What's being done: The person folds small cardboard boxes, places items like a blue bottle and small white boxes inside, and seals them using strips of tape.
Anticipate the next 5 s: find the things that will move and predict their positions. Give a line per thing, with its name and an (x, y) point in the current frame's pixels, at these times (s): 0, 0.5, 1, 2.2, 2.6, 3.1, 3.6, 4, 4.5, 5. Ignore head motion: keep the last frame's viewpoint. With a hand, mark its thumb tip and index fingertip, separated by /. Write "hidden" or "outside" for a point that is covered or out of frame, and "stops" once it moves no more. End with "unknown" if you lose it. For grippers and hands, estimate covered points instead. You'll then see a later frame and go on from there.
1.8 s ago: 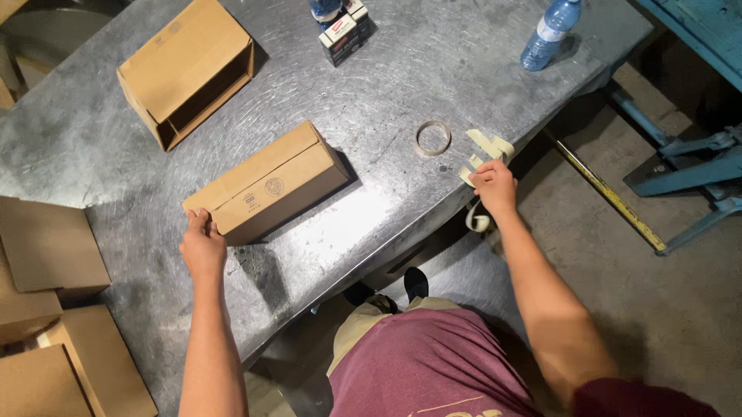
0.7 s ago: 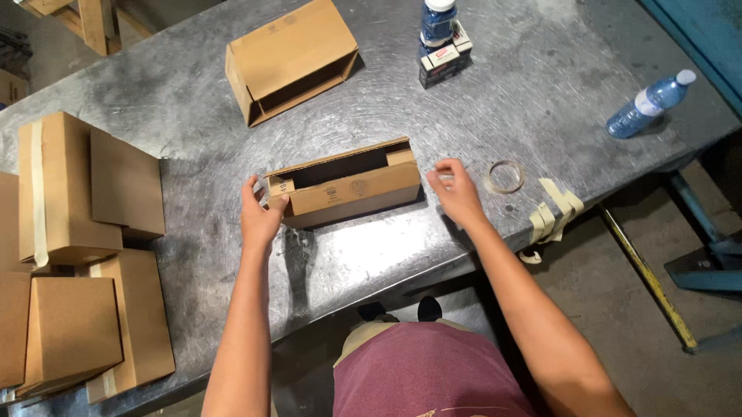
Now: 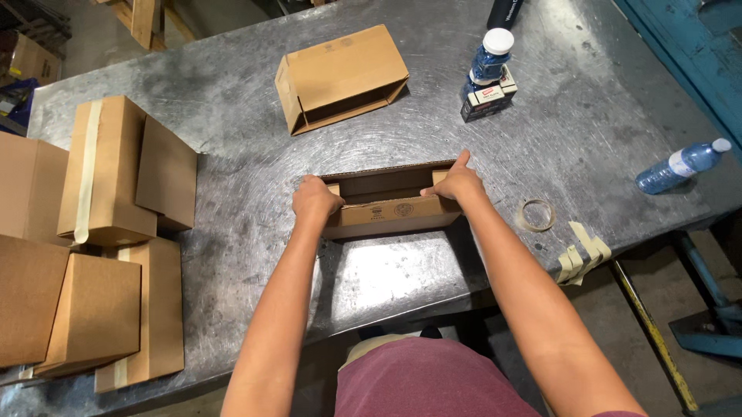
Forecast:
long narrow cardboard box: (388, 200) (392, 198) (423, 198) (415, 217) (391, 146) (353, 45) (366, 86) (368, 83) (354, 77) (354, 77)
left hand: (342, 203)/(311, 185) (322, 204)/(324, 191) (335, 232)/(368, 217) (382, 283)/(384, 252) (348, 293)/(311, 245) (310, 252)/(308, 232) (333, 268)/(310, 230) (349, 282)/(314, 233) (330, 292)/(309, 238) (313, 283)/(311, 260)
right hand: (422, 194)/(465, 158) (457, 179)/(475, 162) (486, 186)/(489, 174) (433, 246)/(437, 249) (395, 179)/(401, 173) (346, 72)/(355, 79) (358, 104)/(362, 109) (363, 100)/(368, 112) (353, 237)/(361, 243) (355, 281)/(361, 283)

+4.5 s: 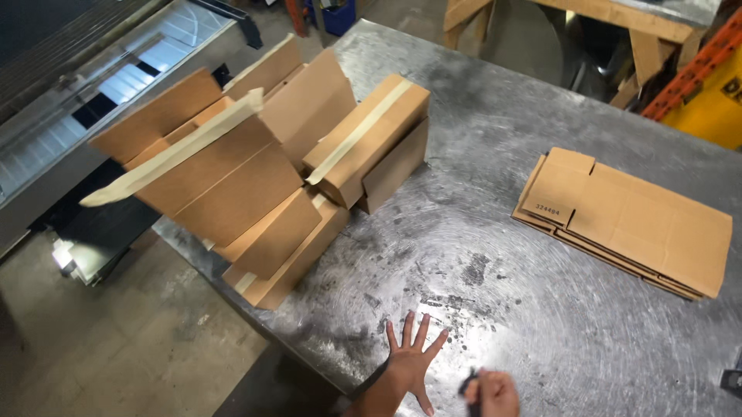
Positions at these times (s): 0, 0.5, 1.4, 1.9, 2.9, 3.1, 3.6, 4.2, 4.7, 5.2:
small open cardboard box: (203, 168) (203, 168) (245, 154) (286, 161) (514, 402) (508, 405) outside (514, 410) outside (512, 408)
long masking tape strip: (180, 151) (180, 151) (224, 143) (284, 184) outside outside outside outside outside outside
small black and white product box: hidden hidden hidden hidden (512, 415) outside outside stops
left hand: (425, 414)/(446, 331) (419, 390)/(429, 350) (190, 233)/(96, 171) (215, 266)/(106, 170) outside/(485, 359) outside/(487, 370) outside/(515, 408) outside/(515, 386) outside/(488, 414) outside
right hand: (482, 370)/(485, 384) (441, 395)/(443, 403) (241, 182)/(257, 121) (297, 221)/(319, 154) outside outside outside outside outside outside

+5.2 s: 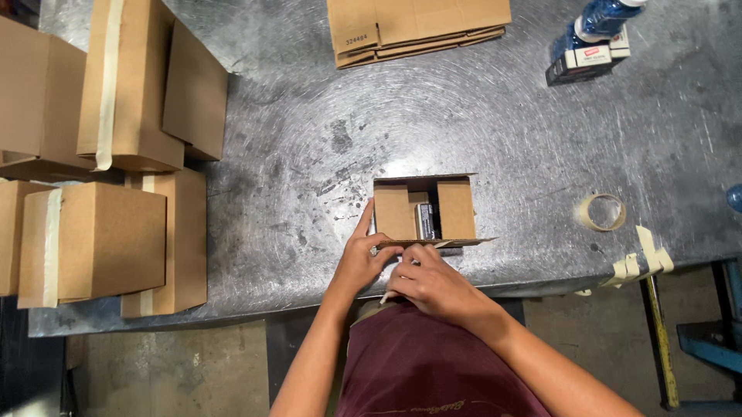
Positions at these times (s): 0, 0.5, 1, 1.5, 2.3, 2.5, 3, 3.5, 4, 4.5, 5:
long masking tape strip: (431, 247) (493, 285) (625, 310) (607, 265) (624, 264) stops
left hand: (398, 251)/(400, 245) (398, 249)/(397, 251) (402, 253)/(399, 253) (398, 254)/(397, 251) (371, 224)/(387, 206) (399, 212)/(388, 213) (415, 223)/(384, 194) (388, 215)/(396, 178) (392, 217)/(400, 165) (403, 218)/(395, 166) (407, 220)/(395, 165)
right hand: (390, 293)/(395, 293) (522, 340)/(512, 334) (657, 302)/(659, 287) (603, 267)/(622, 269) (454, 212)/(477, 200) (432, 220)/(470, 190) (441, 221)/(465, 192) (488, 209)/(502, 191) (439, 225)/(413, 196) (440, 233)/(418, 214) (448, 229)/(419, 215)

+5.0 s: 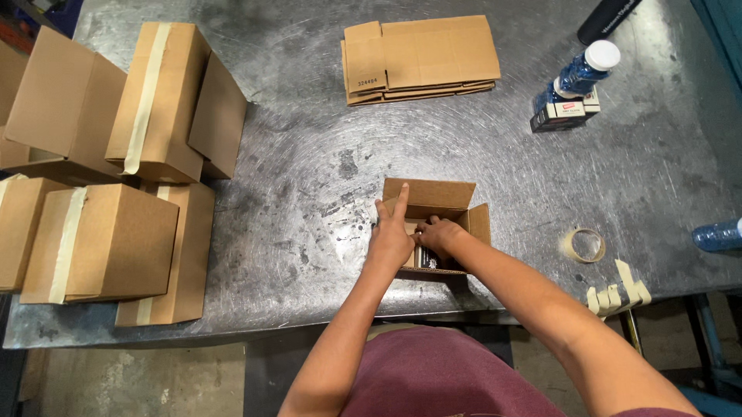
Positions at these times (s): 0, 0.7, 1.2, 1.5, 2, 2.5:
small open cardboard box: (435, 227) (425, 205) (410, 189) (412, 190) (415, 189) (418, 191)
small black and white product box: (428, 254) (469, 178) (544, 182) (600, 172) (613, 141) (636, 112)
left hand: (414, 238)/(405, 187) (393, 218)/(394, 165) (379, 198)/(377, 151) (379, 199)/(379, 151) stops
right hand: (446, 255)/(418, 242) (471, 201)/(472, 170) (545, 183)/(556, 176) (591, 179)/(600, 174) (591, 149)/(617, 154) (609, 130)/(638, 137)

